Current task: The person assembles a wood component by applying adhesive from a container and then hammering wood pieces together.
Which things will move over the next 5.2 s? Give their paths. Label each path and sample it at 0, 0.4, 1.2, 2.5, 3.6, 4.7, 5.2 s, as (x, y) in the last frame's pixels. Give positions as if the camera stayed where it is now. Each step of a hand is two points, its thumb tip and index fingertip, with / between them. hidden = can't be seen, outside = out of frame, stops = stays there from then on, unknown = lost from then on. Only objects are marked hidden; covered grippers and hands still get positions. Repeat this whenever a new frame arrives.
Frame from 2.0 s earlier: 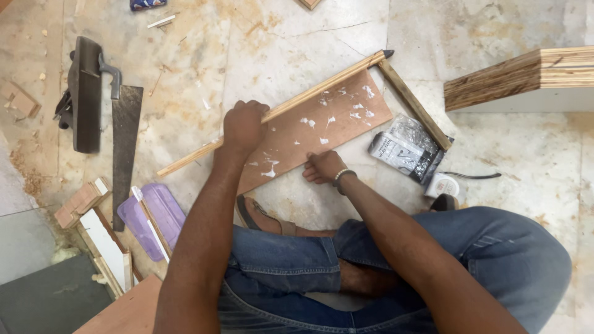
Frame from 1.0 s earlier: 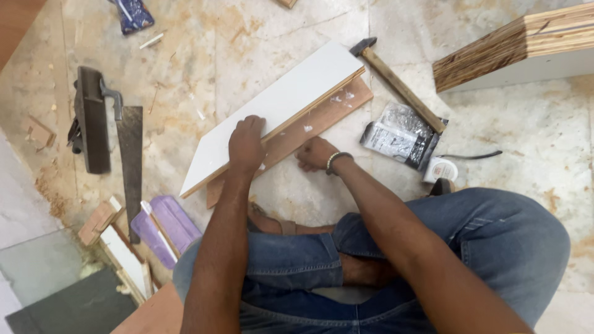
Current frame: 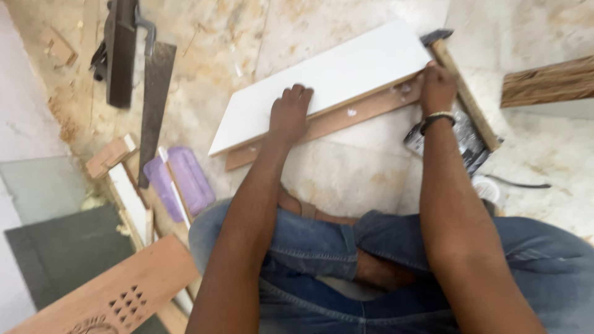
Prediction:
left hand: (302, 119)/(309, 92) (303, 119)/(311, 93) (244, 174)/(216, 146) (228, 149)/(212, 138) (216, 146)/(211, 136) (317, 120)/(311, 99) (313, 117)/(312, 102)
right hand: (431, 66)/(424, 74) (430, 61)/(426, 65) (429, 81)/(425, 79) (415, 88)/(419, 76) (412, 99)/(417, 92) (400, 78)/(420, 75) (399, 79)/(416, 78)

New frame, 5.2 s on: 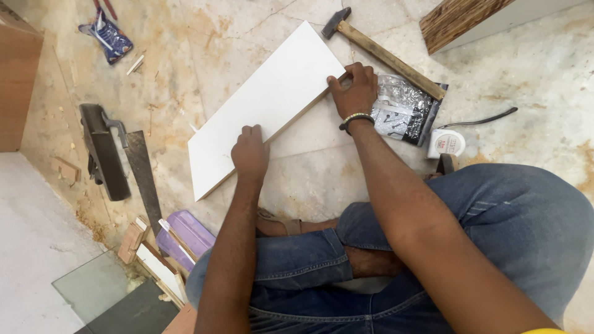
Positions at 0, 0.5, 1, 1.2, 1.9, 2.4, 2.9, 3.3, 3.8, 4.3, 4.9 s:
left hand: (266, 145)/(259, 133) (253, 156)/(223, 130) (200, 171)/(181, 167) (199, 172)/(184, 165) (224, 187)/(193, 171) (222, 181)/(187, 163) (221, 184)/(186, 164) (209, 175)/(172, 155) (213, 196)/(187, 186) (189, 192)/(183, 190) (192, 193)/(187, 191)
right hand: (330, 81)/(346, 73) (337, 83)/(352, 75) (351, 90)/(352, 77) (352, 86)/(352, 77) (352, 79)/(353, 74) (352, 78)/(357, 70) (358, 83)/(356, 71) (364, 79)/(361, 66) (375, 83)/(369, 65) (385, 82)/(374, 68) (378, 70)/(376, 65)

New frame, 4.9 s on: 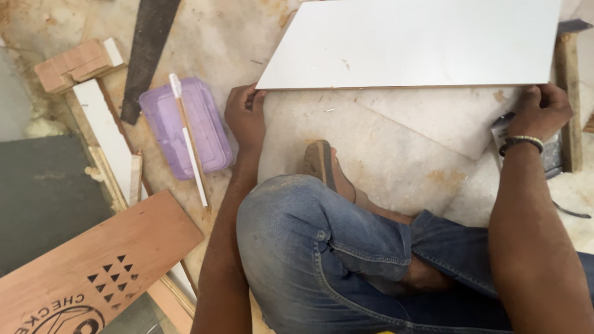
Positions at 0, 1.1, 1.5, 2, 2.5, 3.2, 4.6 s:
white laminated board with angled end: (416, 44) (411, 48) (425, 38) (464, 21) (471, 13) (443, 14) outside
wooden-handled hammer: (569, 93) (569, 93) (569, 93) (569, 93) (569, 93) (582, 67) outside
left hand: (264, 91)/(259, 84) (266, 94)/(261, 87) (284, 72)/(266, 48) (458, 27)/outside (456, 23)/outside (433, 48)/outside (426, 44)/outside
right hand: (533, 92)/(536, 87) (536, 65)/(532, 60) (546, 39)/(546, 40) (523, 11)/(531, 10) (534, 9)/(537, 11) (561, 24)/(573, 18) (541, 35)/(536, 33)

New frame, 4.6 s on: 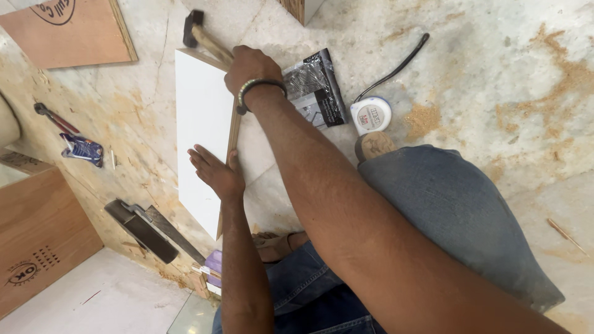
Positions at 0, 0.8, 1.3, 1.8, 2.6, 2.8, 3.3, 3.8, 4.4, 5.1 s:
white laminated board with angled end: (204, 139) (203, 144) (197, 150) (195, 149) (197, 149) (198, 150) (198, 151) (199, 151) (188, 163) (225, 145)
wooden-handled hammer: (225, 58) (237, 43) (238, 41) (238, 39) (232, 40) (231, 40) (221, 43) (221, 44) (244, 64) (269, 58)
left hand: (235, 150)/(195, 147) (244, 138)/(209, 121) (248, 93)/(242, 81) (247, 88)/(242, 80) (246, 86)/(244, 83) (247, 86)/(244, 82) (248, 86)/(244, 83) (249, 87)/(246, 84) (239, 127)/(204, 107) (235, 241)/(212, 236)
right hand: (237, 73)/(240, 66) (240, 58)/(246, 52) (246, 58)/(250, 50) (246, 58)/(258, 40) (242, 58)/(242, 54) (240, 58)/(244, 54) (241, 59)/(251, 58) (239, 61)/(250, 64) (264, 74)/(258, 72) (282, 66)/(295, 68)

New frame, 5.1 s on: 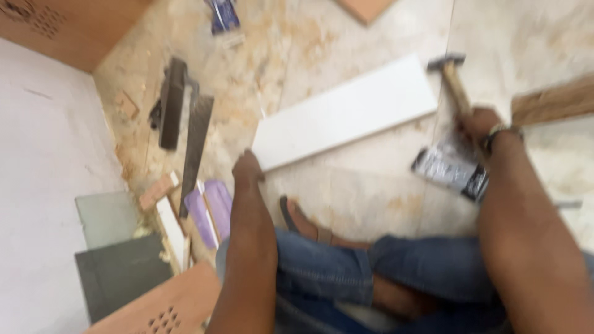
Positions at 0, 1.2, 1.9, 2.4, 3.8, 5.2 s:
white laminated board with angled end: (342, 113) (345, 112) (343, 112) (352, 129) stops
wooden-handled hammer: (462, 104) (467, 83) (468, 90) (481, 118) (514, 134) (505, 119)
left hand: (263, 179)/(248, 157) (282, 176)/(260, 133) (287, 177)/(259, 135) (293, 160)/(269, 152) (378, 160)/(355, 128) (379, 155)/(353, 126)
right hand: (458, 116)/(460, 126) (462, 97)/(466, 82) (466, 102)/(468, 83) (490, 135)/(495, 131) (463, 131)/(473, 116) (497, 129)/(518, 114)

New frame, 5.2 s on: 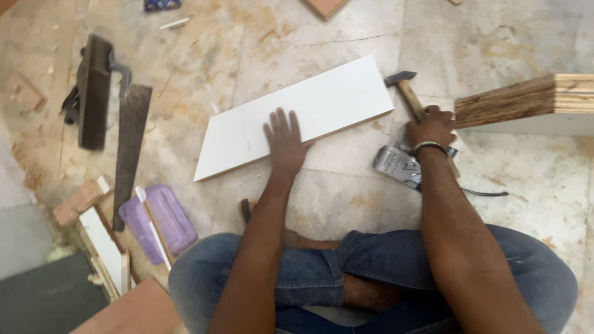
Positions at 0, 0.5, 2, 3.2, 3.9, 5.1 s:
white laminated board with angled end: (295, 115) (292, 129) (251, 133) stops
wooden-handled hammer: (420, 114) (464, 123) (317, 97) (440, 150) (405, 193) (421, 224)
left hand: (314, 143)/(290, 112) (336, 140)/(313, 114) (401, 205)/(384, 178) (456, 306)/(432, 277) (394, 214)/(377, 193) (379, 218)/(369, 193)
right hand: (412, 123)/(427, 111) (455, 109)/(459, 104) (323, 84)/(323, 22) (438, 131)/(432, 123) (400, 169)/(394, 169) (411, 217)/(423, 196)

